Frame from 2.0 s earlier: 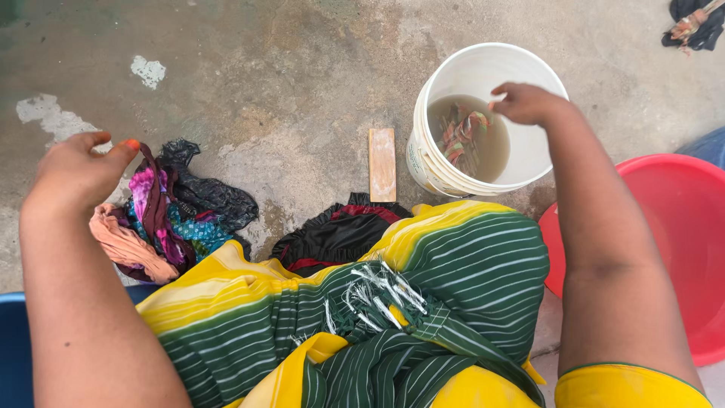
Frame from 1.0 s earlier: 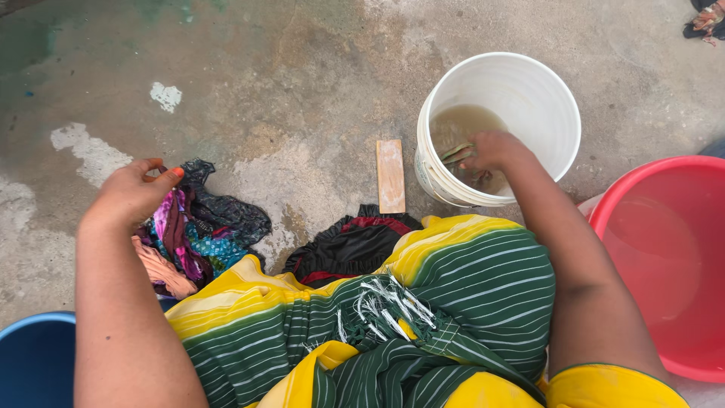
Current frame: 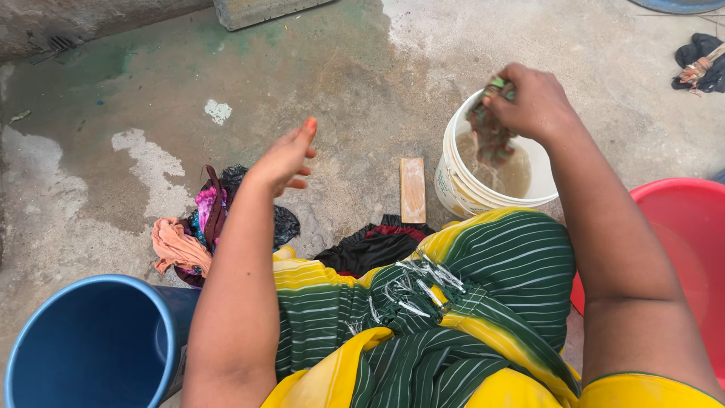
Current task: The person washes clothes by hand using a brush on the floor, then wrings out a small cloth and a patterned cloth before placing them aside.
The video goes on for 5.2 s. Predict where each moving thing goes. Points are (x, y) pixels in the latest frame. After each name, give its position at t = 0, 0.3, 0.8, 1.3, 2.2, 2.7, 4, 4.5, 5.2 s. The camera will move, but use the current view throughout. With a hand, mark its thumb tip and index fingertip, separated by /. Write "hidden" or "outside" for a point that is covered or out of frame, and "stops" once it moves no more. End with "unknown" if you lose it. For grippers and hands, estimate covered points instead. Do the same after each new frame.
red and green plaid cloth: (492, 122) (369, 95) (377, 114) (356, 126) (362, 137) (371, 127) (373, 124) (372, 132) (361, 153)
left hand: (314, 123)/(309, 131) (312, 99)/(309, 117) (356, 95)/(377, 107) (343, 97)/(357, 112) (355, 103)/(365, 114) (347, 84)/(363, 93) (340, 90)/(377, 107) (356, 104)/(371, 110) (347, 98)/(355, 110)
right hand: (486, 101)/(498, 85) (391, 66)/(394, 51) (375, 101)/(382, 104) (361, 106)/(366, 130) (363, 100)/(363, 123) (384, 85)/(361, 109) (383, 75)/(376, 90) (378, 74)/(373, 102) (361, 108)/(361, 132)

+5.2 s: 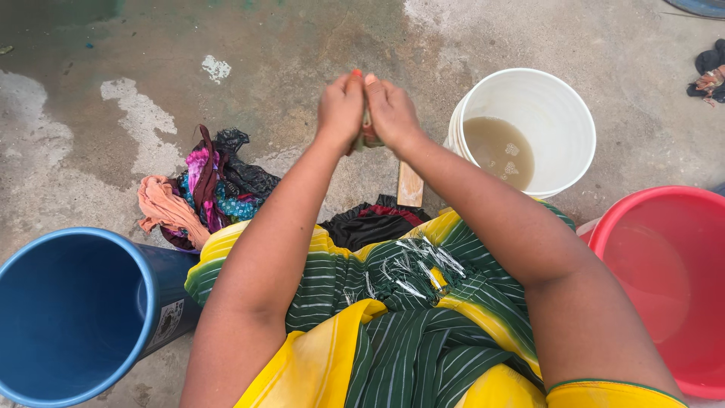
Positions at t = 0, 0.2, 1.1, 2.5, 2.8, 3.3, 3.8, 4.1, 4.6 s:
red and green plaid cloth: (367, 127) (417, 125) (376, 120) (392, 69) (377, 97) (333, 63) (303, 66) (292, 92) (368, 105)
left hand: (359, 65)/(365, 80) (410, 94)/(415, 112) (366, 75)/(369, 92) (243, 38)/(266, 38) (290, 38)/(273, 27) (249, 25)/outside (206, 42)/(156, 36) (179, 56)/(142, 51) (330, 114)/(303, 72)
right hand: (372, 79)/(369, 105) (422, 45)/(411, 76) (390, 75)/(377, 99) (540, 1)/(513, 26) (455, 25)/(454, 47) (371, 149)/(374, 129) (389, 124)/(395, 111) (401, 147)/(404, 118) (377, 77)/(367, 64)

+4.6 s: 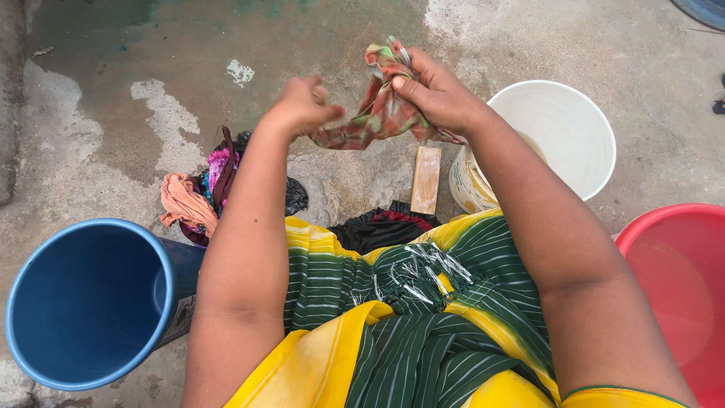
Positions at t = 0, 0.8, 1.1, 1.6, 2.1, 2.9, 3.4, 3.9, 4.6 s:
red and green plaid cloth: (383, 108) (367, 87) (355, 82) (377, 92) (378, 88) (379, 121) (380, 118) (384, 110) (405, 95)
left hand: (344, 115)/(320, 73) (343, 42)/(353, 47) (342, 46)/(348, 41) (343, 51)/(347, 57) (318, 39)/(318, 38) (335, 60)/(331, 61) (318, 86)/(320, 75) (366, 66)/(353, 62) (406, 148)/(407, 103)
right hand: (394, 79)/(384, 67) (424, 136)/(423, 114) (404, 110)/(405, 86) (421, 52)/(420, 57) (447, 47)/(439, 38) (431, 68)/(430, 48) (441, 72)/(446, 64) (410, 69)/(414, 49) (446, 26)/(453, 14)

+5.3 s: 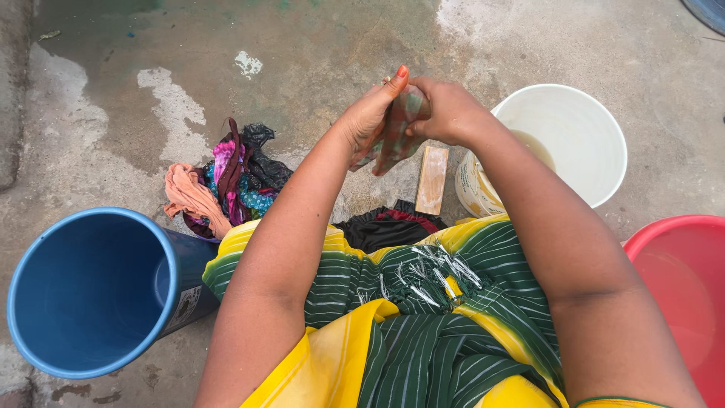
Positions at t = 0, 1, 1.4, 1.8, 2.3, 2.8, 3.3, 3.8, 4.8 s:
red and green plaid cloth: (401, 125) (447, 89) (431, 99) (386, 90) (401, 126) (397, 123) (404, 123) (386, 88) (219, 203)
left hand: (400, 71)/(424, 104) (423, 144)/(424, 123) (416, 123)/(420, 145) (396, 88)/(405, 97) (402, 162)/(395, 148) (383, 119)/(384, 111) (389, 125)/(390, 112) (359, 97)/(357, 78) (241, 214)/(206, 202)
right hand: (409, 135)/(406, 86) (468, 51)/(478, 53) (457, 51)/(466, 50) (424, 126)/(402, 101) (409, 121)/(383, 89) (400, 137)/(404, 127) (404, 150)/(401, 139) (400, 136)/(401, 70) (475, 122)/(488, 86)

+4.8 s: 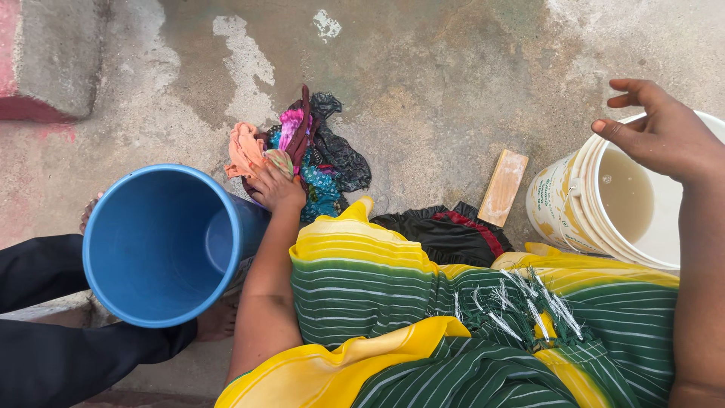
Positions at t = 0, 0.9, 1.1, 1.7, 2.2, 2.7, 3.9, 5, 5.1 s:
red and green plaid cloth: (279, 162) (278, 158) (301, 160) (461, 129) (489, 136) (533, 138) (486, 93) (499, 181) (504, 176)
left hand: (299, 177)/(267, 159) (286, 168)/(262, 149) (290, 150)/(283, 146) (445, 112)/(432, 106) (472, 151)/(482, 98) (461, 117)/(464, 94) (460, 110)/(460, 101) (471, 172)/(462, 163) (477, 174)/(464, 162)
right hand: (595, 127)/(622, 85) (580, 147)/(589, 112) (550, 164)/(552, 132) (478, 139)/(481, 126) (525, 132)/(515, 127) (538, 108)/(538, 96) (554, 79)/(560, 75) (527, 151)/(528, 139) (535, 149)/(539, 139)

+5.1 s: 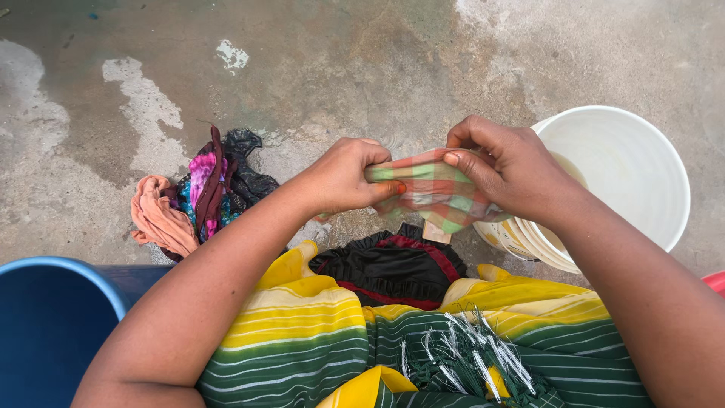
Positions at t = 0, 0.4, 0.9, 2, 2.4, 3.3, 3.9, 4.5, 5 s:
red and green plaid cloth: (431, 188) (387, 187) (346, 174) (358, 167) stops
pink and maroon patterned cloth: (207, 187) (207, 187) (207, 187) (207, 187) (207, 187) (207, 187) (218, 165) (203, 172) (217, 165)
turquoise dotted cloth: (228, 210) (228, 210) (228, 210) (228, 210) (228, 210) (228, 210) (228, 210) (228, 195) (208, 189)
left hand: (398, 193)/(384, 181) (365, 184)/(353, 178) (293, 181)/(278, 167) (334, 284)/(339, 264) (331, 286)/(336, 269) (271, 206)/(269, 198) (206, 200)/(205, 201) (220, 201)/(204, 192) (261, 235)/(234, 193)
right hand: (450, 161)/(453, 149) (418, 172)/(427, 155) (399, 179)/(407, 163) (441, 296)/(416, 265) (440, 294)/(415, 264) (423, 210)/(417, 196) (430, 233)/(417, 201) (429, 234)/(417, 201) (417, 209)/(414, 195)

